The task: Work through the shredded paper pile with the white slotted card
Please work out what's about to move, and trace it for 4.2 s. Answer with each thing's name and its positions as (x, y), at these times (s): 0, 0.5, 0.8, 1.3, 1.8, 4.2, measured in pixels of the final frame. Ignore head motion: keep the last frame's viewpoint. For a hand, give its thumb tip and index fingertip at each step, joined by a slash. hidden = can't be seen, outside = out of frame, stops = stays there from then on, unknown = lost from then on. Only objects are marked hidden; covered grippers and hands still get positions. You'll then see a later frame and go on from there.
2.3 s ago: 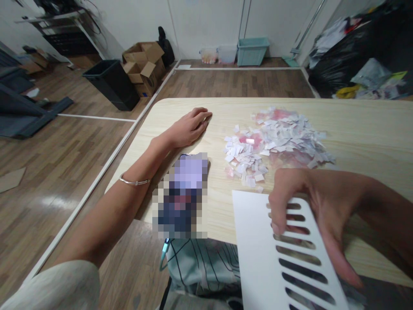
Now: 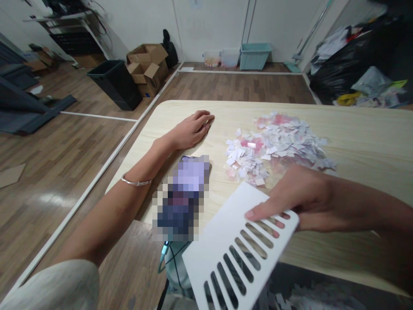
white slotted plastic card: (237, 246) (240, 246) (236, 244) (232, 246) (224, 242) (286, 180)
right hand: (264, 235)/(239, 224) (261, 214)/(260, 224) (257, 214)/(263, 231) (257, 216)/(260, 230) (242, 218)/(237, 218) (288, 165)/(303, 178)

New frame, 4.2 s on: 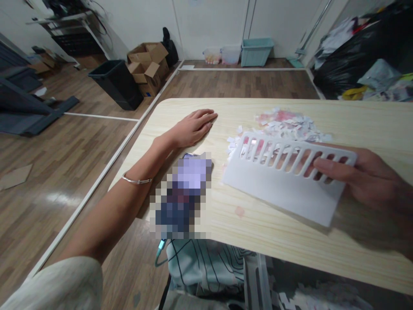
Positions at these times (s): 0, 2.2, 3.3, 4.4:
white slotted plastic card: (288, 177) hidden hidden (303, 194)

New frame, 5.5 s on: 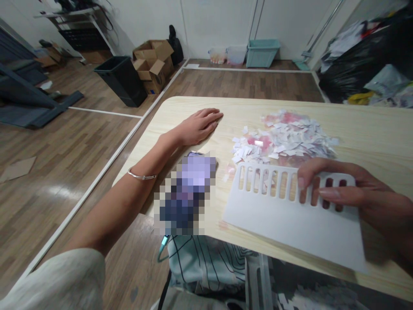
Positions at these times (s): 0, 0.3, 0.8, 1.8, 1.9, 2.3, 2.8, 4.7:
white slotted plastic card: (294, 208) (290, 216) (278, 203) (264, 217) (260, 223) (283, 184) (286, 183) (260, 227)
right hand: (306, 188)/(304, 190) (297, 193)/(297, 196) (294, 185)/(271, 160) (281, 211)/(256, 183) (278, 213)/(253, 187) (296, 176)/(281, 151) (295, 170)/(282, 150) (278, 214)/(258, 190)

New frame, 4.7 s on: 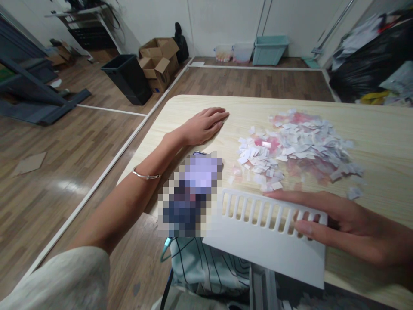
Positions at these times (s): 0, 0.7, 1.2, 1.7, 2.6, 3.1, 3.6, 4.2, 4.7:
white slotted plastic card: (268, 233) (300, 174) (315, 178) (291, 189) (284, 195) (284, 201) (269, 208) (272, 226) (281, 209)
right hand: (288, 221)/(266, 195) (316, 156)/(318, 140) (334, 155)/(329, 144) (315, 176)/(295, 161) (301, 184)/(286, 168) (298, 195)/(289, 166) (285, 209)/(268, 184) (292, 228)/(276, 228) (304, 218)/(269, 163)

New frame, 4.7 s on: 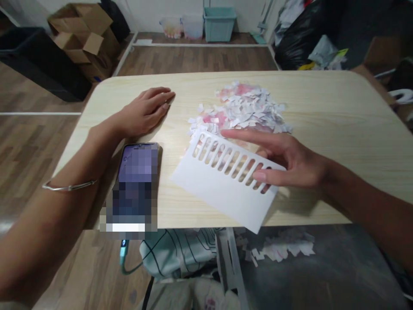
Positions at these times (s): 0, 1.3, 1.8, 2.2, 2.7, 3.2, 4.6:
white slotted plastic card: (228, 178) (244, 187) (249, 169) (253, 153) (252, 142) (250, 143) (247, 140)
right hand: (245, 181)/(214, 136) (250, 165)/(228, 152) unknown

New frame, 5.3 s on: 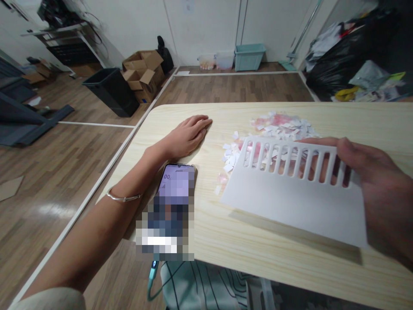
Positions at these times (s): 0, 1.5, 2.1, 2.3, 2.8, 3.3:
white slotted plastic card: (296, 184) (297, 181) (297, 182) (297, 181) (307, 174) (294, 179)
right hand: (317, 134)/(297, 144) (332, 126)/(304, 141) (330, 127)/(301, 141) (333, 130)/(302, 144) (326, 125)/(309, 133) (318, 136)/(305, 141)

